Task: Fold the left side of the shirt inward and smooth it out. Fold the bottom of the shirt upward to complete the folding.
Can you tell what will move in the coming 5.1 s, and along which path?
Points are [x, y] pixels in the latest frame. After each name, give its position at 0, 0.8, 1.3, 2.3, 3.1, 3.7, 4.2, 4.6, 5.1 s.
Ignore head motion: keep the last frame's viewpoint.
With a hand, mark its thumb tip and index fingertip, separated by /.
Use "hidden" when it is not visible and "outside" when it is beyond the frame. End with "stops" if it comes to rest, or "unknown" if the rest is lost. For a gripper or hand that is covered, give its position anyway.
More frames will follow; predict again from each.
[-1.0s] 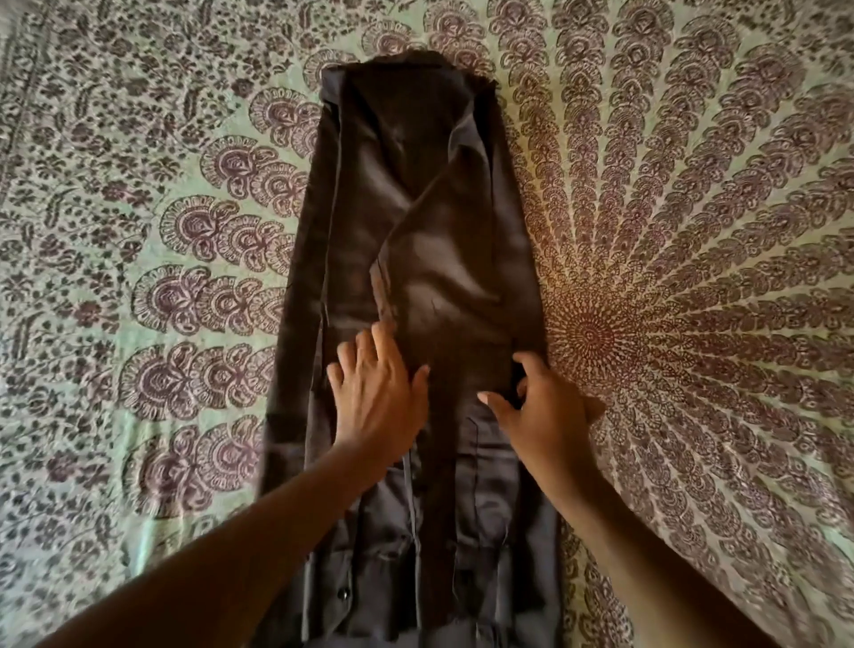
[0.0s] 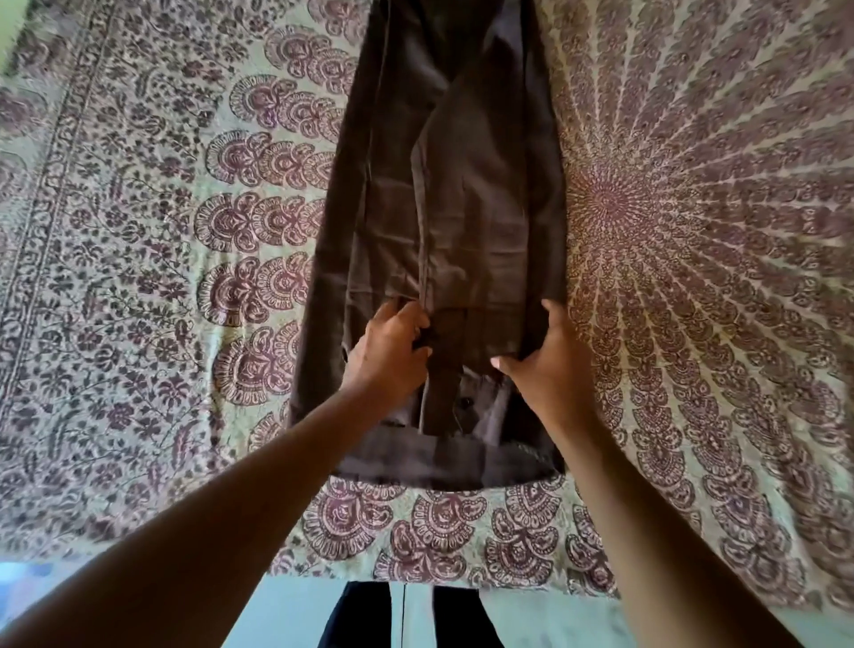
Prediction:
dark brown button-up shirt: [438, 207] [432, 225] [425, 232] [439, 170] [444, 147] [444, 139] [443, 81] [446, 8] [448, 20]
left hand: [426, 354]/[428, 326] [355, 401]/[369, 353] [267, 432]/[353, 392] [358, 204]/[349, 217] [407, 199]/[399, 156] [409, 215]/[391, 183] [357, 140]/[362, 137] outside outside
right hand: [493, 359]/[544, 303] [561, 455]/[506, 397] [547, 467]/[471, 432] [530, 227]/[534, 218] [454, 214]/[465, 168] [493, 311]/[499, 255] [553, 155]/[549, 141] outside outside

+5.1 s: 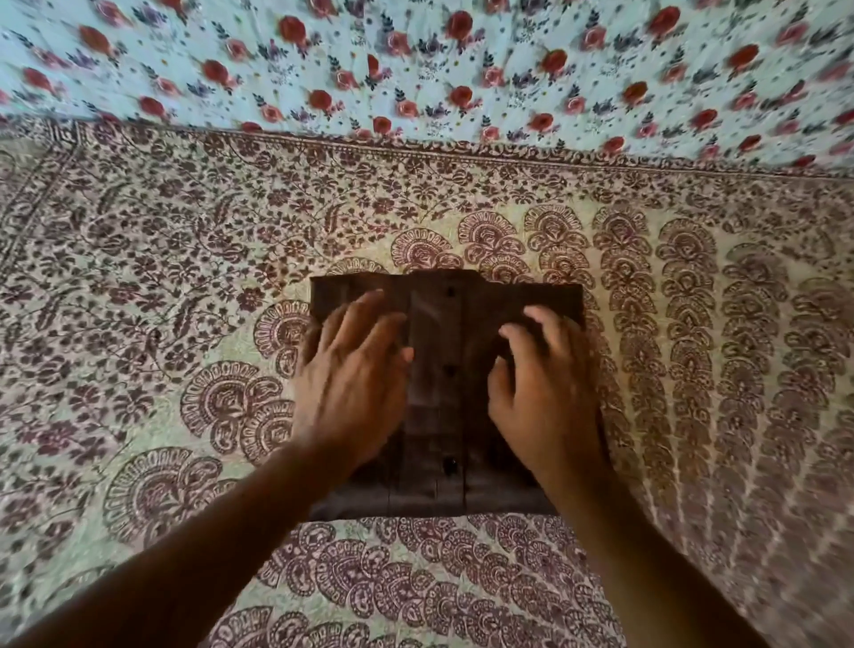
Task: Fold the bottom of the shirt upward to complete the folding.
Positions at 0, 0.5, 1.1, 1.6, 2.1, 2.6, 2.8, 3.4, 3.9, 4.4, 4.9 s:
dark brown button-up shirt: [450, 394] [447, 389] [465, 395] [463, 374] [251, 473] outside outside hidden outside outside outside
left hand: [401, 354]/[398, 318] [419, 374]/[409, 323] [268, 467]/[258, 411] [262, 468]/[254, 412] [196, 476]/[228, 470] outside outside unknown
right hand: [502, 365]/[508, 335] [442, 376]/[466, 327] [293, 415]/[358, 353] [361, 357]/[371, 328] [250, 459]/[264, 423] outside outside outside unknown

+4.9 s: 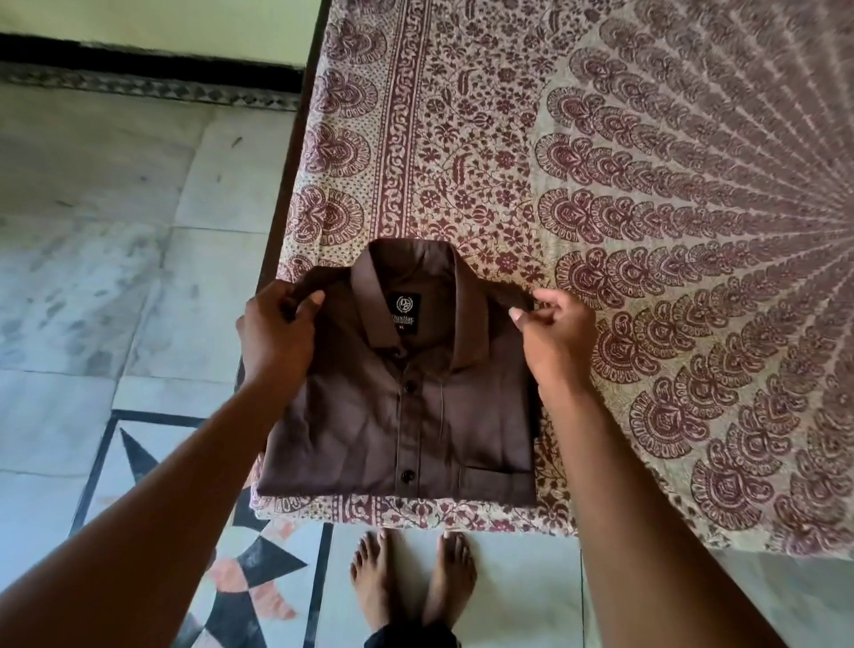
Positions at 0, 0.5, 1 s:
left hand: [313, 294]/[306, 299] [369, 368]/[332, 306] [364, 389]/[330, 324]
right hand: [509, 313]/[529, 294] [440, 357]/[486, 300] [438, 454]/[474, 370]

